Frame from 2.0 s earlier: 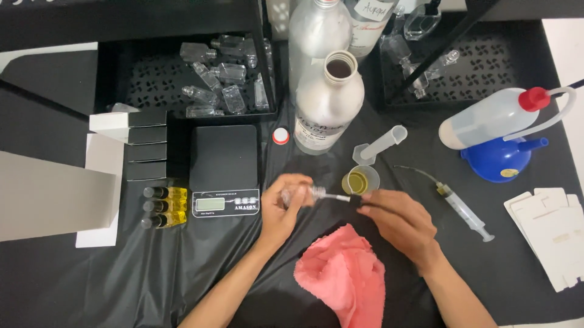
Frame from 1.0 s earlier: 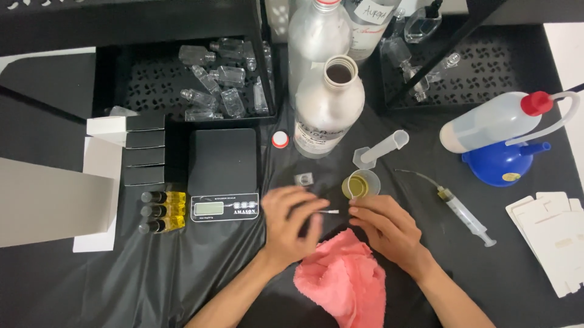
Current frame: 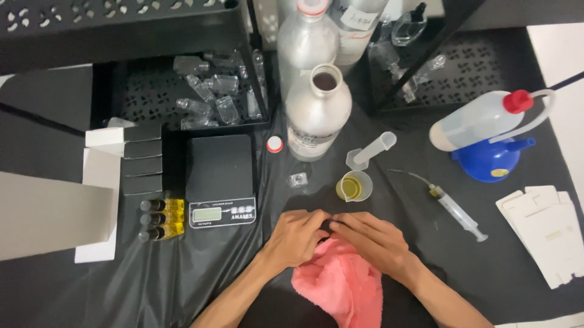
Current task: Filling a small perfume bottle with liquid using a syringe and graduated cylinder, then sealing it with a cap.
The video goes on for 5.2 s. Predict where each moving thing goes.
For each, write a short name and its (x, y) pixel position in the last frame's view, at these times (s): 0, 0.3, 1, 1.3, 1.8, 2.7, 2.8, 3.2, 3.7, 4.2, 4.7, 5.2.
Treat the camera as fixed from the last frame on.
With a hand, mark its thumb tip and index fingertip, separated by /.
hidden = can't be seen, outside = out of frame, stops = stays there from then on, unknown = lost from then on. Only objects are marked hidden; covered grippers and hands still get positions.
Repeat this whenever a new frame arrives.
small clear glass perfume bottle: (297, 180) (297, 180) (297, 180) (297, 180) (297, 180) (297, 180) (297, 180) (297, 180) (297, 180) (297, 180) (297, 180) (324, 200)
black spray pump with dip tube: (326, 225) (327, 228) (329, 241) (330, 238) (332, 234) (331, 234) (331, 233) (357, 216) (390, 192) (387, 197) (379, 188) hidden
small translucent spray cap: (337, 224) (338, 229) (349, 244) (394, 230) (414, 189) (395, 168) (392, 169) (380, 173) (380, 173) hidden hidden hidden
left hand: (322, 230)/(322, 227) (322, 230)/(317, 234) (323, 244)/(317, 244) (331, 230)/(342, 228) (327, 221)/(338, 229) (327, 221)/(337, 229) (327, 221)/(337, 230) (332, 220)/(337, 231) (309, 202)/(303, 200) (301, 195)/(293, 170) (302, 194)/(293, 171) (323, 211)/(320, 189)
right hand: (336, 235)/(332, 225) (341, 244)/(333, 229) (339, 247)/(334, 238) (384, 235)/(373, 231) (407, 193)/(402, 187) (386, 172)/(389, 167) (384, 169)/(387, 159) (379, 175)/(406, 141) (379, 188)/(384, 173) (398, 173)/(395, 170) (362, 196)/(377, 161) (347, 198)/(367, 173)

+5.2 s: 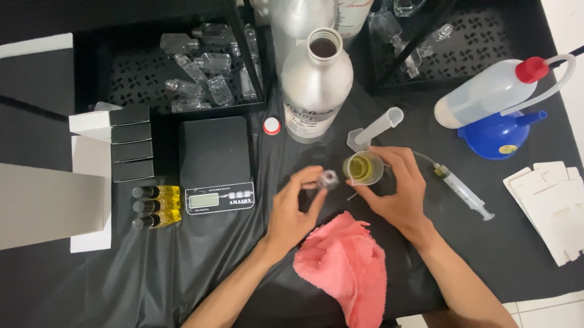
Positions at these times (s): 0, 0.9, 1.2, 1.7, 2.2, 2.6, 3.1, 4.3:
small clear glass perfume bottle: (326, 180) (329, 190) stops
left hand: (325, 191)/(321, 169) (329, 196)/(338, 182) (330, 197)/(337, 180) (332, 198)/(332, 173) stops
right hand: (350, 177)/(371, 150) (354, 172)/(367, 152) (356, 165)/(366, 147) (352, 164)/(363, 152) (357, 160)/(363, 151) (358, 158)/(362, 153) (359, 156)/(360, 154) (360, 155)/(354, 160)

